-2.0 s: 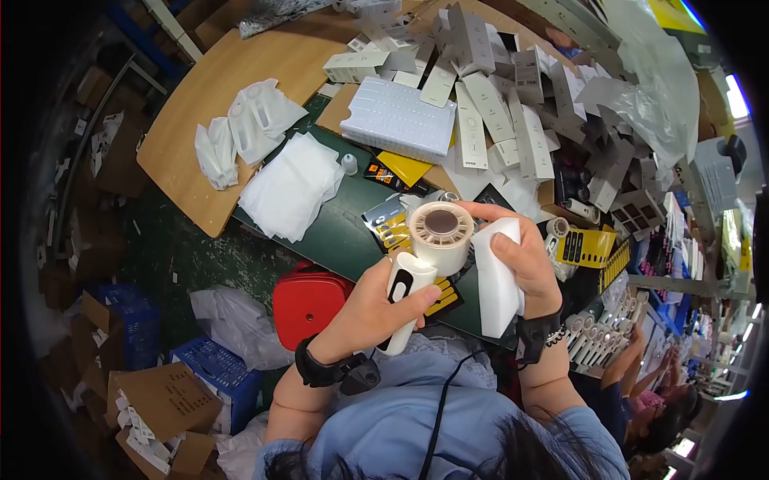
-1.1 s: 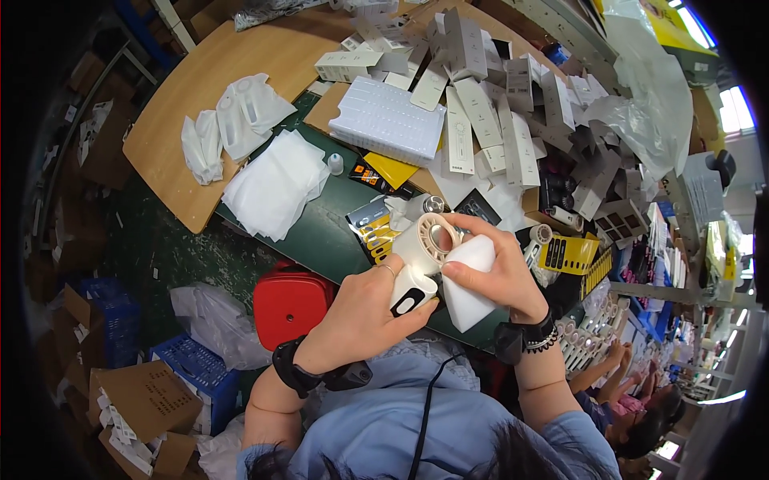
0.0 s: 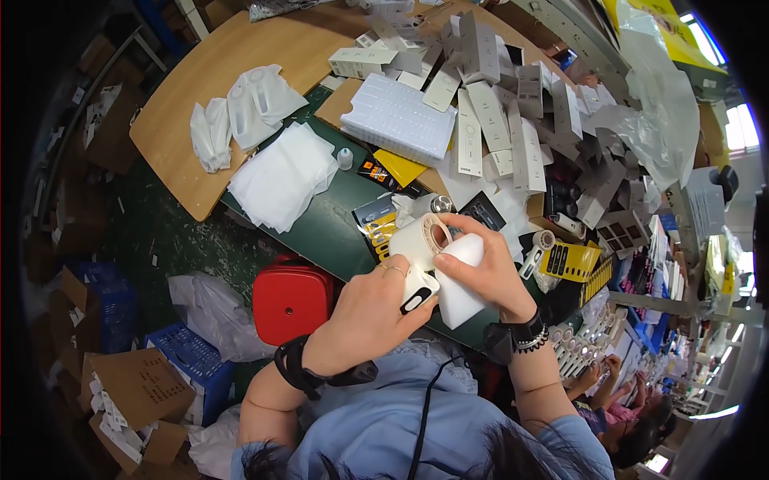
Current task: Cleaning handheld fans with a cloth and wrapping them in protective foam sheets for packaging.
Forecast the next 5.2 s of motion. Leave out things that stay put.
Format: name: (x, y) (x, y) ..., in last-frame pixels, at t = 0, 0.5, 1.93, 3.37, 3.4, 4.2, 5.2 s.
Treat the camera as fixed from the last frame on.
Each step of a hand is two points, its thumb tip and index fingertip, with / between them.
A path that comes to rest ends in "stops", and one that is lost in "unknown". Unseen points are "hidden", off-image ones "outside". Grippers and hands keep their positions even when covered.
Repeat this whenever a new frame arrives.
cream handheld fan: (418, 264) (416, 256) (433, 259) (298, 245) (298, 245) (436, 210) (440, 238)
white sponge block: (460, 281) (453, 275) (497, 307) (507, 346) (511, 345) (461, 256) (504, 281)
small white cleaning cloth: hidden hidden hidden (513, 382) (515, 381) (495, 233) (529, 264)
left hand: (430, 299)/(399, 277) (427, 293)/(401, 270) (443, 308)/(434, 261) (327, 252)/(324, 249) (310, 244)/(309, 244) (397, 196)/(445, 201) (411, 242)/(447, 235)
right hand: (436, 263)/(438, 224) (430, 249)/(432, 214) (509, 284)/(500, 262) (506, 329)/(507, 316) (505, 325)/(506, 313) (453, 255)/(459, 217) (505, 267)/(506, 227)

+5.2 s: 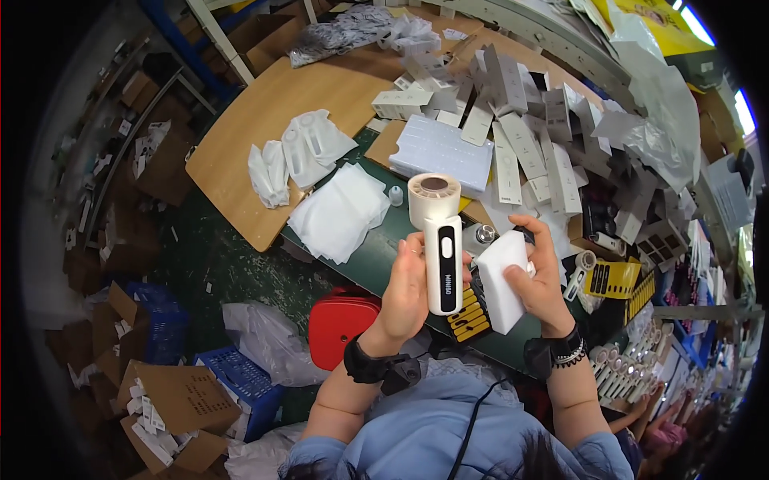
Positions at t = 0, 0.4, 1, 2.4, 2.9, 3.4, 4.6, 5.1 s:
cream handheld fan: (440, 238) (445, 222) (420, 213) (417, 224) (326, 213) (305, 176) (354, 209) (356, 212)
white sponge block: (503, 281) (488, 307) (449, 300) (506, 246) (479, 277) (482, 264) (478, 274) (478, 279)
small white cleaning cloth: (529, 264) hidden hidden hidden (490, 316) (479, 300) (468, 307) (467, 312)
left hand: (410, 241)/(446, 235) (432, 253)/(441, 220) (383, 232)/(418, 206) (420, 272)/(419, 216) (337, 233)/(333, 210) (307, 189)/(312, 169) (352, 281)/(357, 201) unknown
right hand: (505, 267)/(505, 226) (476, 320)/(489, 279) (438, 287)/(464, 275) (507, 223)/(500, 209) (476, 255)/(471, 252) (485, 234)/(470, 249) (481, 232)/(457, 254) (480, 237)/(457, 257)

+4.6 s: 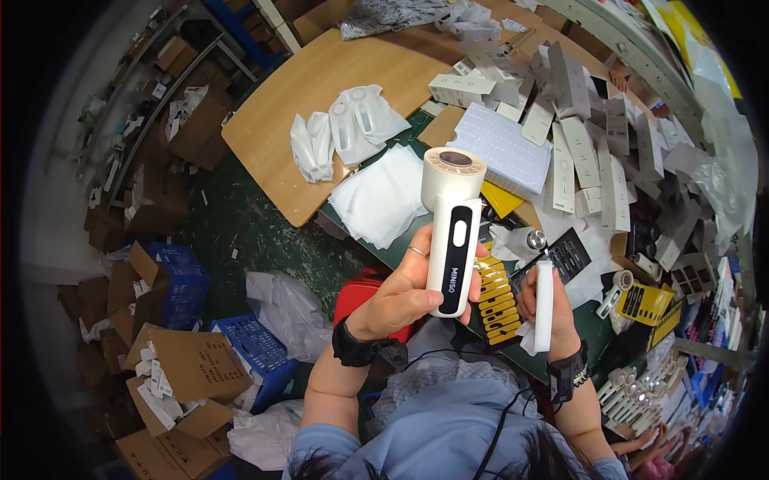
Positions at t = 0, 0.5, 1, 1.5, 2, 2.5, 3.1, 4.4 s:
cream handheld fan: (453, 226) (454, 229) (455, 232) (457, 231) (488, 241) (505, 244) (510, 250) (511, 249)
white sponge block: (544, 306) (543, 311) (542, 313) (542, 315) (514, 339) (517, 333) (522, 333) (519, 342)
right hand: (554, 265)/(528, 282) (552, 269)/(528, 285) (552, 273)/(528, 288) (552, 274)/(528, 290) (501, 347)/(506, 310) (501, 317)/(505, 306) (507, 321)/(508, 314) (511, 318)/(511, 304)

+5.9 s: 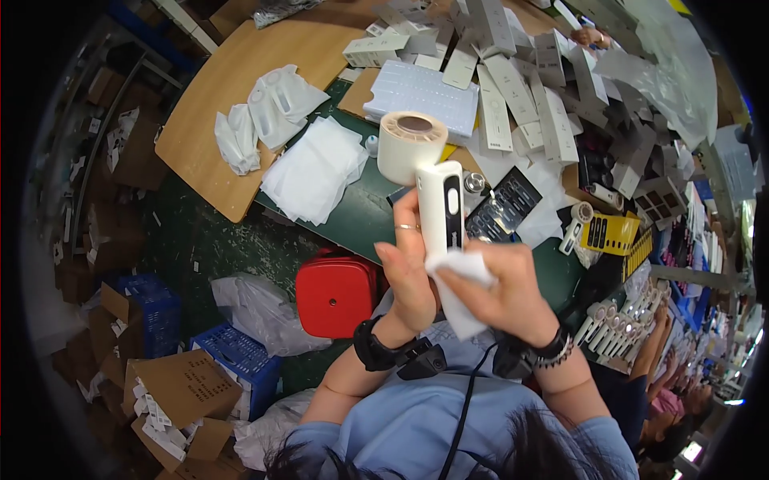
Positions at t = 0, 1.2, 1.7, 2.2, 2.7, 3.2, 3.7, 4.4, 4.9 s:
cream handheld fan: (434, 190) (477, 194) (470, 190) (487, 185) (508, 196) (507, 214) (508, 220) (512, 211) (496, 201)
white sponge block: (463, 290) (545, 279) (487, 281) (515, 277) (525, 270) stops
small white cleaning cloth: hidden hidden hidden (533, 310) (516, 252) (546, 237) (547, 271) (511, 282) (524, 266)
left hand: (361, 245)/(427, 185) (408, 211)/(476, 188) (403, 188)/(463, 181) (419, 177)/(487, 183) (517, 268)/(503, 201) (521, 301)/(504, 205) (525, 308)/(506, 210) (492, 238)/(512, 203) (509, 260)/(497, 203)
right hand: (448, 265)/(452, 259) (551, 256)/(538, 250) (462, 284)/(489, 255) (507, 262)/(507, 264) (532, 243)/(532, 247) (555, 240)/(555, 224) (536, 252)/(541, 236) (499, 311)/(482, 317) (544, 225)/(530, 209)

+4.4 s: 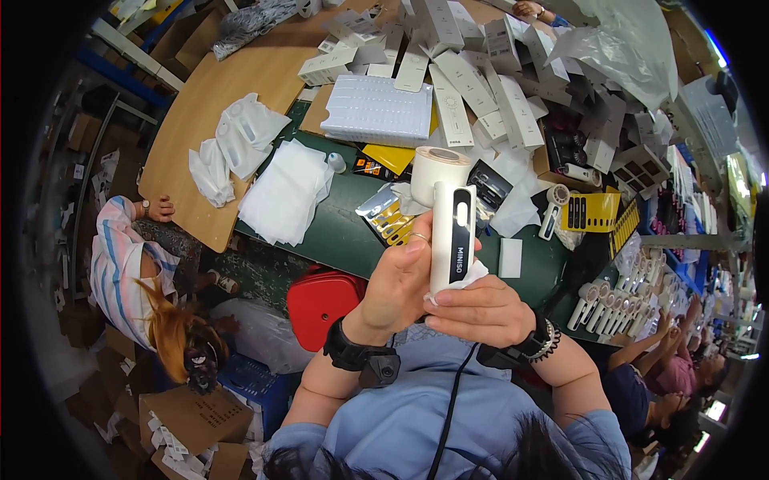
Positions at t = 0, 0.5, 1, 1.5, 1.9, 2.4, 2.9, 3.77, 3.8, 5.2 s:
cream handheld fan: (449, 214) (439, 205) (417, 202) (423, 188) (461, 200) (525, 215) (540, 212) (631, 241) (632, 249) (662, 315)
small white cleaning cloth: (463, 283) (484, 263) (436, 226) (448, 193) (490, 209) (576, 241) (532, 277) (621, 316) (622, 320) (644, 323)
left hand: (425, 246)/(455, 204) (458, 262)/(443, 206) (414, 231)/(420, 211) (394, 209)/(445, 209) (436, 223)/(487, 228) (496, 223)/(527, 229) (517, 210)/(539, 223) (632, 271)/(630, 267) (633, 280)/(631, 271) (656, 328)/(659, 320)
right hand: (455, 314)/(436, 321) (498, 220)/(484, 204) (422, 176)/(420, 165) (461, 148)/(426, 112) (523, 172)/(488, 135) (580, 243)/(608, 229) (530, 298)/(527, 293) (615, 326)/(629, 304) (616, 326)/(632, 306) (648, 320)/(653, 327)

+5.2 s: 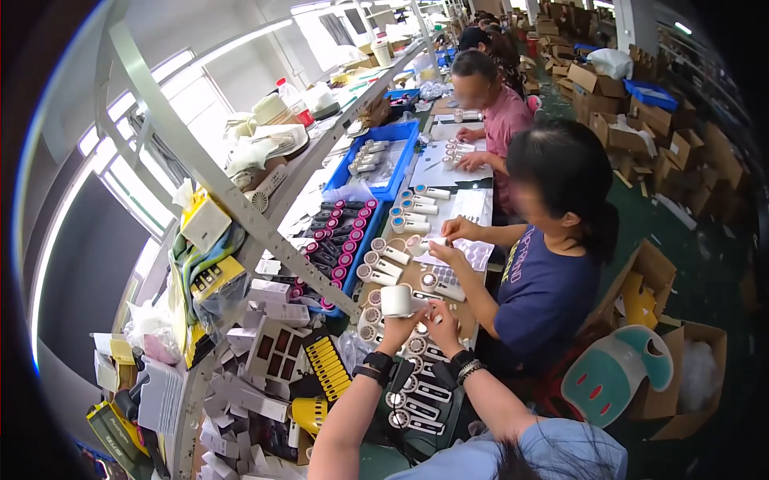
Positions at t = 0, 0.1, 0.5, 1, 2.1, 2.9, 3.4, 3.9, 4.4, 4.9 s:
cream handheld fan: (405, 302) (404, 299) (408, 301) (327, 406) outside outside outside outside outside outside
small white cleaning cloth: (424, 325) (424, 322) (426, 324) (400, 368) hidden hidden hidden outside outside outside
left hand: (424, 310)/(415, 300) (424, 308)/(415, 298) (426, 311)/(416, 299) (342, 418)/(341, 396) outside outside outside outside outside outside
right hand: (421, 315)/(429, 302) (420, 313)/(429, 299) (423, 316)/(432, 302) (407, 368)/(394, 341) outside outside outside outside outside outside

